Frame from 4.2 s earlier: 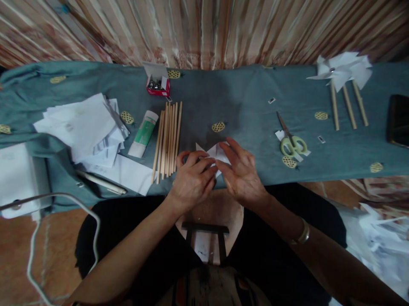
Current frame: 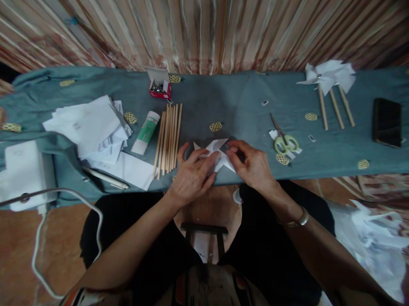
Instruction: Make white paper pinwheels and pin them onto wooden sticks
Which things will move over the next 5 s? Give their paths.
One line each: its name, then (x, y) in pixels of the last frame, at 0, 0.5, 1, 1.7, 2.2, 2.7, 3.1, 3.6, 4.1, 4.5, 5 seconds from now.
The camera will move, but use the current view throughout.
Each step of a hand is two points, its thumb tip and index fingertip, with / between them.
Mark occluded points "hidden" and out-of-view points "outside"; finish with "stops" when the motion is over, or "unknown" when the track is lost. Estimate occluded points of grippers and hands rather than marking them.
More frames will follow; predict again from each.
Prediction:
white paper pinwheel: (217, 154) (217, 153) (216, 155) (217, 152) (222, 161) (228, 169) (228, 172) (220, 157) (216, 161) stops
left hand: (216, 173)/(221, 154) (217, 175)/(220, 152) (211, 165)/(220, 144) (210, 158)/(218, 137) (211, 166)/(225, 143) (215, 175)/(235, 158) (215, 176)/(235, 163) (200, 161)/(199, 134) (218, 168)/(215, 163) stops
right hand: (229, 152)/(226, 147) (218, 154)/(220, 145) (219, 154)/(220, 144) (220, 148)/(221, 143) (221, 146)/(218, 143) (220, 165)/(219, 157) (221, 170)/(219, 164) (223, 157)/(227, 135) (218, 163)/(222, 133) (218, 164)/(220, 136) (216, 164)/(218, 140)

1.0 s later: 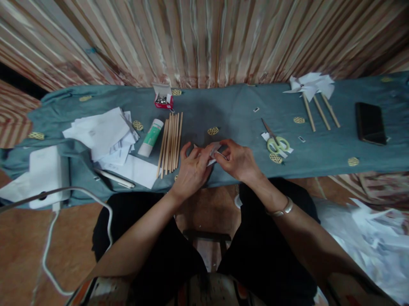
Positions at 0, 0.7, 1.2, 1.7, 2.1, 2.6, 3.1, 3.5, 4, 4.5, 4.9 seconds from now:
white paper pinwheel: (214, 155) (215, 153) (218, 158) (224, 165) (224, 167) (218, 156) (214, 159) stops
left hand: (209, 164)/(217, 144) (209, 158)/(215, 139) (209, 162)/(219, 140) (212, 170)/(229, 154) (212, 171)/(229, 158) (199, 158)/(197, 135) (215, 163)/(213, 161) (214, 164)/(212, 161) (214, 165)/(213, 162) (214, 163)/(212, 160) (214, 162)/(212, 159)
right hand: (217, 154)/(218, 146) (217, 148)/(218, 145) (218, 145)/(216, 144) (217, 161)/(217, 155) (218, 165)/(216, 160) (219, 155)/(223, 137) (215, 161)/(218, 135) (215, 162)/(217, 138) (213, 162)/(215, 141) (211, 163)/(214, 144) (213, 161)/(214, 145)

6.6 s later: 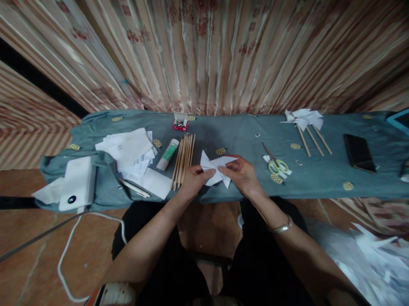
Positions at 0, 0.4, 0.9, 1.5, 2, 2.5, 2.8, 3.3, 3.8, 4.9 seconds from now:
white paper pinwheel: (216, 168) (215, 168) (217, 170) (216, 170) (189, 156) (167, 145) (169, 144) (167, 144) (164, 143) (156, 137)
left hand: (219, 171)/(216, 171) (218, 171)/(215, 171) (220, 173)/(217, 171) (218, 172)/(216, 172) (192, 159)/(191, 160) (169, 146)/(171, 148) (171, 145)/(173, 146) (170, 144)/(171, 145) (167, 143)/(166, 143) (158, 138)/(159, 140)
right hand: (218, 169)/(222, 158) (218, 169)/(222, 158) (217, 170)/(220, 158) (217, 169)/(220, 158) (206, 140)/(205, 142) (180, 123)/(181, 125) (181, 125)/(182, 126) (181, 126)/(181, 128) (190, 129)/(191, 131) (197, 143)/(196, 144)

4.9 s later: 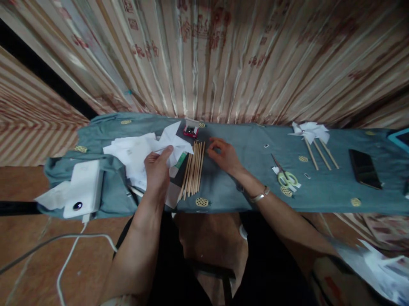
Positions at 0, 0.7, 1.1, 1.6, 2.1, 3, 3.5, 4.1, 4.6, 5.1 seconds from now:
white paper pinwheel: (172, 144) (157, 144) (158, 143) (162, 143) (175, 147) (212, 164) (221, 170) (223, 173) stops
left hand: (174, 146)/(173, 148) (159, 145)/(159, 147) (160, 144)/(160, 145) (163, 146)/(164, 146) (177, 149)/(176, 150) (215, 166)/(211, 165) (224, 173)/(221, 172) (227, 176)/(224, 176) stops
right hand: (209, 151)/(208, 153) (194, 139)/(191, 141) (194, 140)/(192, 142) (193, 141)/(192, 143) (218, 164)/(218, 165) (230, 179)/(227, 180) stops

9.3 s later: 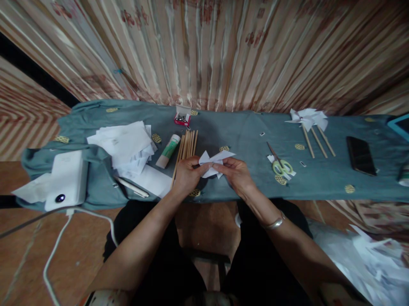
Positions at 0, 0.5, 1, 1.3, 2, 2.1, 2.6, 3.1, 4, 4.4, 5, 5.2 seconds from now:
white paper pinwheel: (212, 163) (213, 163) (213, 164) (213, 163) (215, 164) (215, 165) (214, 166) (219, 167) (235, 170) (239, 172) (248, 171) (249, 171)
metal thumbtack: hidden hidden hidden hidden (215, 166) (215, 166) (214, 169) (218, 169) (236, 171) (240, 171) (250, 167) (251, 167)
wooden stick: hidden hidden hidden hidden hidden hidden hidden hidden (203, 153) (227, 164) (234, 177) (234, 179)
left hand: (212, 164)/(206, 171) (212, 164)/(206, 171) (211, 164)/(205, 172) (211, 163)/(208, 168) (215, 169)/(212, 167) (214, 169)/(213, 167) (214, 175)/(215, 170) (215, 174)/(215, 171) (199, 157)/(203, 148) (228, 171)/(225, 170) (235, 178)/(233, 181) (235, 179)/(233, 181)
right hand: (213, 166)/(215, 164) (213, 166)/(216, 164) (213, 166)/(215, 164) (213, 165)/(215, 162) (215, 167)/(215, 163) (215, 168)/(214, 164) (215, 171)/(214, 167) (219, 171)/(218, 166) (239, 174)/(238, 170) (242, 176)/(242, 173) (258, 174)/(251, 173) (258, 174)/(252, 171)

